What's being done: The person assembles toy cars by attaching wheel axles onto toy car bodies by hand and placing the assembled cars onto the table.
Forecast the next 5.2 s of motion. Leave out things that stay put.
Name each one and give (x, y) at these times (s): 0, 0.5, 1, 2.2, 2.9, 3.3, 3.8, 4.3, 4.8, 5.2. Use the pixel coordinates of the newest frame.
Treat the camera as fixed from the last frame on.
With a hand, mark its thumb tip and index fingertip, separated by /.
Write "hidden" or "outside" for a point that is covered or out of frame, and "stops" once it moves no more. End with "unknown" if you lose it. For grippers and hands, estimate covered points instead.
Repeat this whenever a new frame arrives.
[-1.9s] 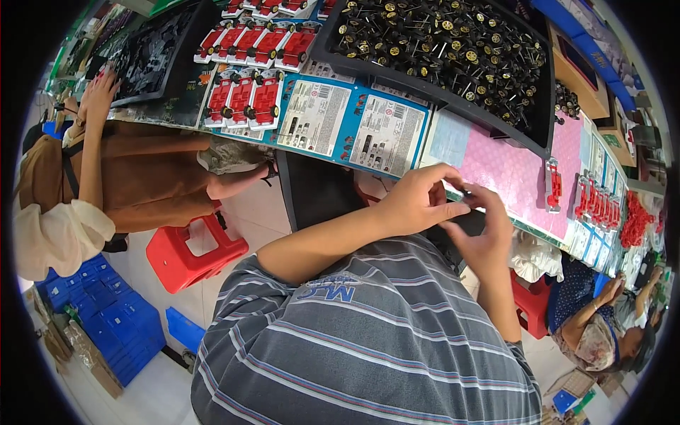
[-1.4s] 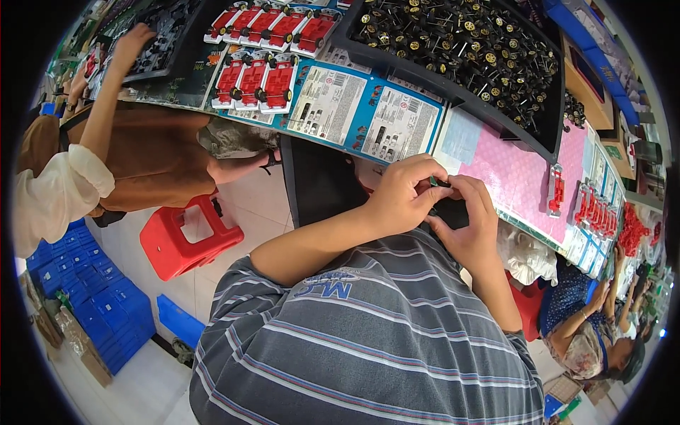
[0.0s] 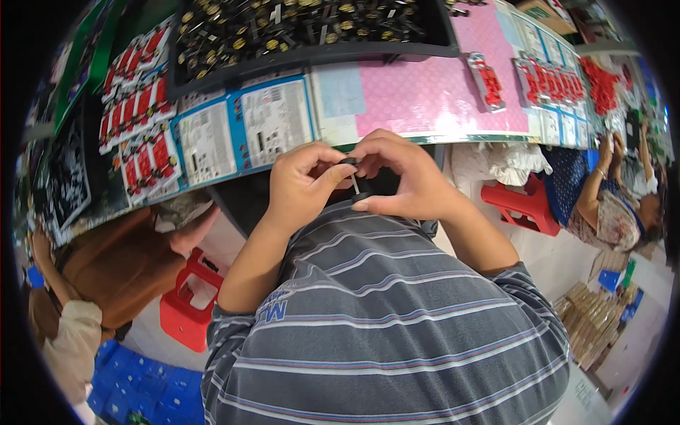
red and white toy car body: (487, 82) (487, 82) (473, 81) (326, 122) (295, 147) (186, 197) (118, 200) (120, 184) (106, 201) (106, 201)
red and white toy car body: (527, 81) (527, 81) (527, 81) (527, 81) (527, 81) (527, 81) (527, 81) (527, 81) (514, 85) (437, 120)
axle with black wheels: (355, 181) (505, 97) (486, 104) (323, 96) (295, 123) (189, 174) (112, 189) (119, 169) hidden hidden
left hand: (349, 167)/(346, 164) (325, 138)/(325, 143) (358, 138)/(356, 124) (347, 127)/(352, 120) (321, 140)/(329, 130) (191, 192)/(198, 175) (109, 198)/(116, 190) (117, 186)/(126, 189) (194, 192)/(186, 189) (371, 167)/(374, 141)
right hand: (362, 211)/(355, 162) (495, 101)/(517, 95) (473, 108)/(489, 100) (329, 92)/(343, 86) (357, 91)/(361, 88) (399, 99)/(405, 96) (399, 97)/(403, 96) (441, 103)/(442, 94) (518, 114)/(523, 102) (455, 160)/(459, 152)

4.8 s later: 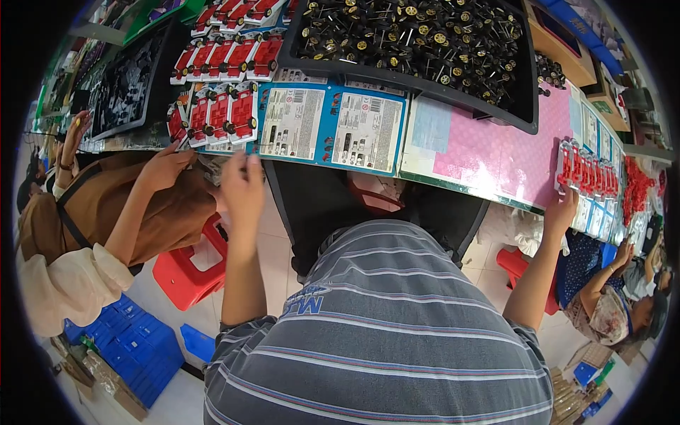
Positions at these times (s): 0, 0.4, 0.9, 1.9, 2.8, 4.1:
red and white toy car body: (563, 167) (491, 181) (399, 152) (390, 141) stops
axle with black wheels: hidden hidden (536, 100) (509, 156) (422, 155) (418, 154)
left hand: (254, 160)/(245, 155) (436, 201)/(442, 179) (418, 159)/(419, 134) (406, 148)/(407, 127) (413, 153)/(418, 141) (408, 149)/(414, 146)
right hand: (557, 193)/(565, 184) (500, 218)/(506, 212) (533, 100)/(546, 97) (501, 167)/(505, 160) (493, 85)/(502, 78) (473, 90)/(483, 84)

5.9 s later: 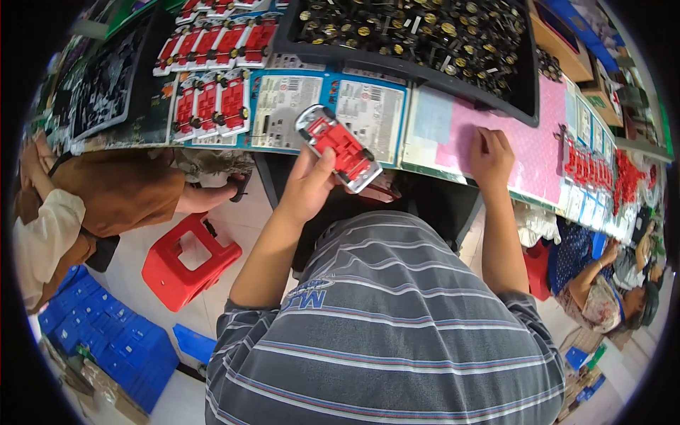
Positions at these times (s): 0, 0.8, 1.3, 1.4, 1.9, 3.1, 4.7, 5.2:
red and white toy car body: (339, 148) (162, 118) (165, 113) stops
red and white toy car body: (569, 159) (569, 159) (569, 159) (569, 159) (568, 158) (424, 138) (406, 137) (405, 130)
axle with black wheels: (356, 166) (168, 133) hidden hidden hidden hidden hidden hidden
axle with black wheels: (322, 127) (160, 103) hidden hidden hidden hidden hidden hidden
axle with black wheels: (560, 132) (560, 132) (560, 132) (560, 132) (560, 132) (447, 155) (417, 149) hidden
left hand: (326, 149)/(336, 127) (152, 114)/(161, 112) (151, 115)/(146, 111) (150, 128)/(142, 122) (318, 114)/(320, 110) (418, 148)/(422, 121) (401, 148)/(401, 117) (406, 145)/(413, 130)
right hand: (481, 131)/(482, 126) (487, 126)/(487, 124) (507, 133)/(505, 130) (523, 141)/(524, 138) (562, 181)/(566, 175) (425, 173)/(456, 138) (463, 75)/(467, 69) (459, 139)/(476, 126)

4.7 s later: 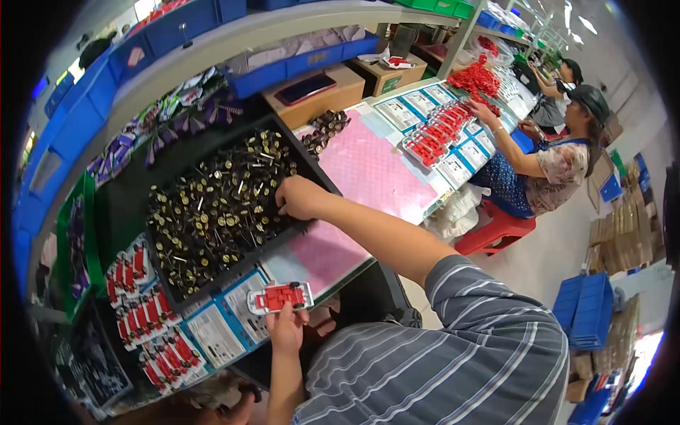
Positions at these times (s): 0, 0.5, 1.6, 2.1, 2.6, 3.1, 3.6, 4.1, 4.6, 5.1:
red and white toy car body: (280, 297) (274, 295) (272, 298) (260, 324) (215, 340) (207, 339) (193, 344) (188, 348) stops
red and white toy car body: (422, 152) (422, 152) (422, 152) (422, 152) (422, 152) (422, 152) (422, 152) (422, 152) (422, 152) (374, 211)
axle with black wheels: (296, 295) hidden hidden (288, 324) (233, 345) (220, 344) (205, 350) (197, 355) hidden hidden
axle with black wheels: hidden (287, 260) (264, 295) (250, 311) (202, 330) (198, 324) (185, 328) (181, 334) hidden hidden
left hand: (288, 304)/(275, 282) (289, 299)/(286, 284) (309, 297)/(313, 299) (270, 324)/(269, 301) (212, 344)/(216, 335) (214, 340)/(224, 341) (228, 375)/(221, 372) (196, 386)/(200, 380) (255, 354)/(254, 356) (328, 328)/(325, 322)
right hand: (282, 215)/(281, 208) (299, 275)/(299, 256) (281, 303)/(274, 283) (309, 248)/(310, 243) (300, 269)/(297, 265) (243, 348)/(225, 331) (226, 354)/(212, 335) (232, 364)/(216, 347) (388, 208)/(389, 193) (400, 222)/(401, 219)

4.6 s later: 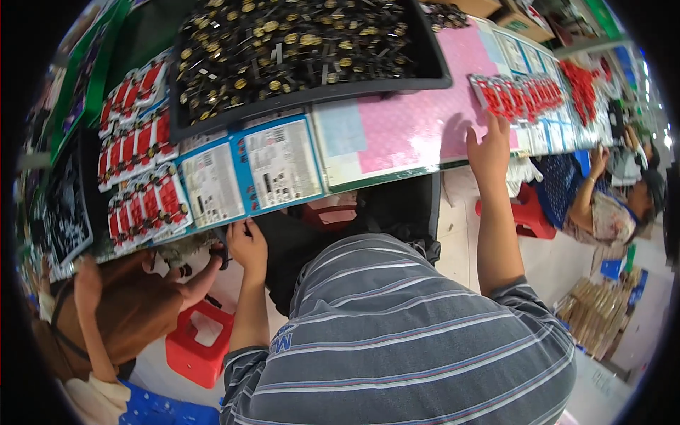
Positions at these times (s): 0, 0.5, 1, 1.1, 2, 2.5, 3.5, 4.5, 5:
red and white toy car body: (488, 98) (473, 121) (348, 163) (330, 160) (329, 158) (328, 162) stops
axle with black wheels: hidden hidden hidden hidden (459, 23) (463, 22) (376, 164) (354, 170) (355, 169)
axle with black wheels: hidden hidden hidden hidden hidden hidden hidden (381, 50) (369, 108)
left hand: (250, 220)/(247, 222) (359, 221)/(358, 213) (350, 166)/(351, 154) (327, 160)/(329, 149) (320, 162)/(314, 140) (319, 166)/(313, 143) (334, 160)/(331, 138) (337, 166)/(333, 142) (349, 173)/(340, 152)
right hand: (477, 129)/(486, 115) (485, 149)/(488, 147) (454, 52)/(457, 44) (463, 26)/(469, 25) (456, 23)/(455, 19) (461, 20)/(458, 19) (375, 180)/(381, 149) (379, 58)/(385, 46) (379, 110)/(379, 109)

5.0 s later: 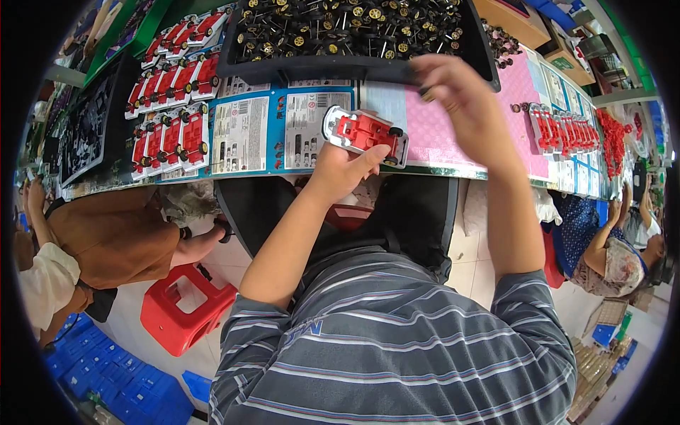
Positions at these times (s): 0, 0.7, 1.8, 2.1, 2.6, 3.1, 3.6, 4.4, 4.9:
red and white toy car body: (365, 135) (357, 133) (229, 129) (218, 133) (199, 140) (199, 140) hidden hidden hidden
red and white toy car body: (542, 127) (542, 127) (542, 127) (542, 127) (542, 127) (542, 127) (536, 144) (361, 168) (365, 172)
axle with black wheels: (393, 147) (386, 144) (237, 139) (223, 146) (205, 148) hidden hidden hidden hidden
axle with black wheels: (423, 83) (332, 122) (216, 113) (215, 111) (200, 112) hidden hidden hidden hidden
axle with black wheels: (521, 107) (521, 107) (521, 107) (521, 107) (521, 107) (521, 107) (521, 107) (477, 145) (392, 180)
left hand: (385, 151)/(379, 132) (374, 138)/(375, 129) (314, 195)/(315, 191) (314, 197)/(315, 192) (317, 199)/(318, 192) (292, 197)/(298, 193) (400, 220)/(404, 207) (367, 165)/(376, 153) (373, 172)/(378, 156)
right hand: (431, 90)/(431, 89) (378, 172)/(388, 114) (244, 164)/(257, 120) (237, 166)/(246, 130) (233, 176)/(228, 136) (533, 151)/(545, 145) (541, 173)/(544, 174) (475, 154)/(480, 143) (387, 206)/(403, 144)

